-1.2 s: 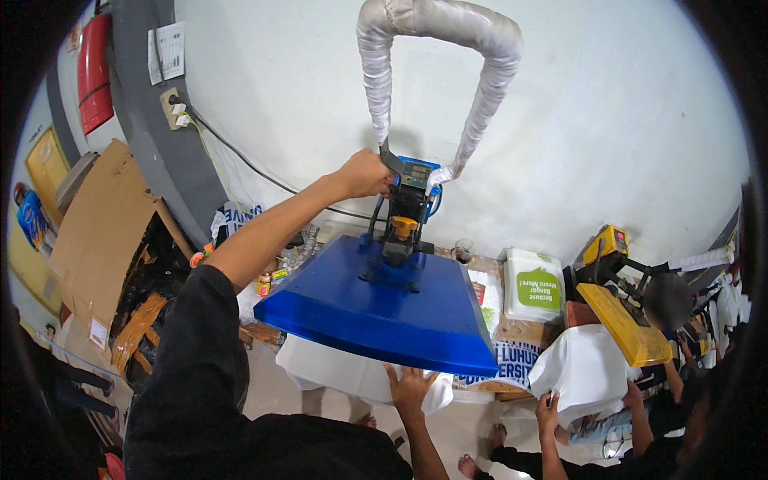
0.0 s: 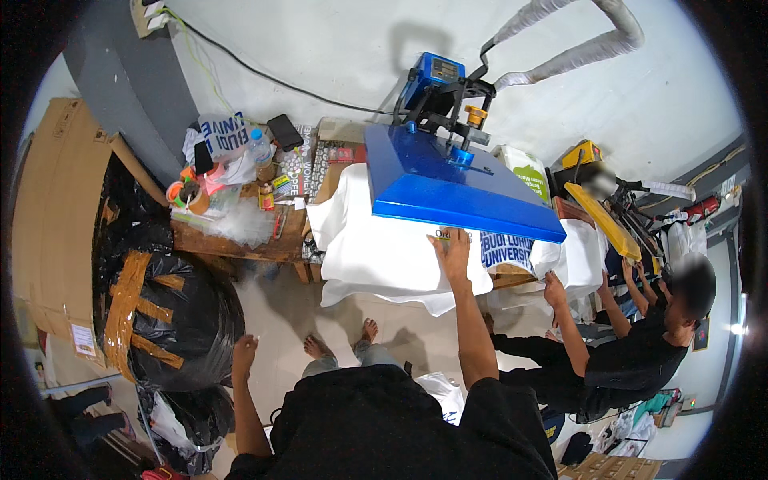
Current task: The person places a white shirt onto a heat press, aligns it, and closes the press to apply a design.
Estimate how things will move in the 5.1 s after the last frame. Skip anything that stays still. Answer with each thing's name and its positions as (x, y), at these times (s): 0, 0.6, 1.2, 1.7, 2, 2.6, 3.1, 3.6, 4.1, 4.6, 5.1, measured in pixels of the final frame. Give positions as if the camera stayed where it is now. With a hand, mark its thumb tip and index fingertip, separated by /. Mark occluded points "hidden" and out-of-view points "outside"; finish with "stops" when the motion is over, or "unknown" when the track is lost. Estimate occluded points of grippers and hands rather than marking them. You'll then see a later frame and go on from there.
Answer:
blue heat press with wrapped handle: (454, 178) (454, 178) (454, 178) (454, 178) (454, 178) (454, 178) (454, 178) (454, 178) (454, 178) (455, 166) (420, 194)
small clear transfer film: (454, 235) (453, 234) (450, 233) (446, 230) (449, 233) (444, 230) (541, 278) (473, 343) (381, 318) (235, 232) hidden
left hand: (255, 340)/(253, 338) (275, 352)/(273, 351) (319, 366)/(314, 363) (328, 364)/(323, 362) (325, 367)/(319, 365) (326, 383)/(322, 382) (381, 313)/(374, 291) (442, 274)/(425, 248) (378, 327)/(376, 329) (238, 235)/(235, 253) (308, 223)/(309, 201)
right hand: (432, 238)/(446, 231) (431, 237)/(438, 231) (428, 234)/(438, 229) (439, 227)/(445, 222) (460, 235)/(472, 224) (445, 224)/(447, 216) (542, 273)/(535, 273) (475, 340)/(471, 344) (401, 309)/(401, 303) (640, 51)/(626, 23) (534, 156)/(568, 137)

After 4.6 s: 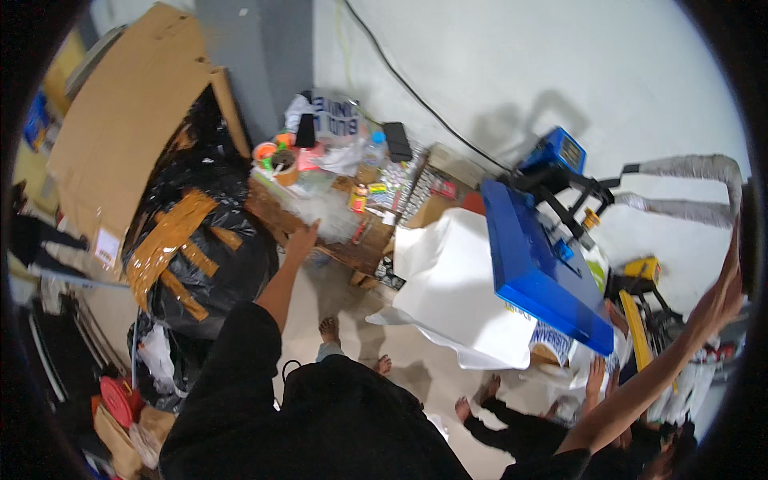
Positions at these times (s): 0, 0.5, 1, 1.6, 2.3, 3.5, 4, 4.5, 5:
blue heat press with wrapped handle: (552, 254) (519, 267) (515, 280) (511, 282) (498, 277) (512, 286) (560, 312) (584, 300) (555, 276)
white shirt with ORDIK logo: (456, 288) (456, 288) (456, 288) (456, 288) (456, 288) (456, 288) (456, 288) (456, 288) (483, 324)
left hand: (317, 224)/(306, 238) (431, 272)/(437, 249) (526, 386)/(539, 369) (515, 351)/(522, 336) (558, 275)/(531, 267) (601, 278)/(595, 275) (340, 277)/(341, 275) (388, 283)/(387, 289) (450, 338)/(436, 335)
right hand: (735, 252)/(737, 218) (632, 297)/(659, 288) (459, 379)/(464, 371) (447, 351)/(452, 351) (450, 336)/(457, 333) (480, 380)/(502, 360) (636, 322)/(664, 311) (726, 255)/(735, 222) (525, 368)/(516, 369)

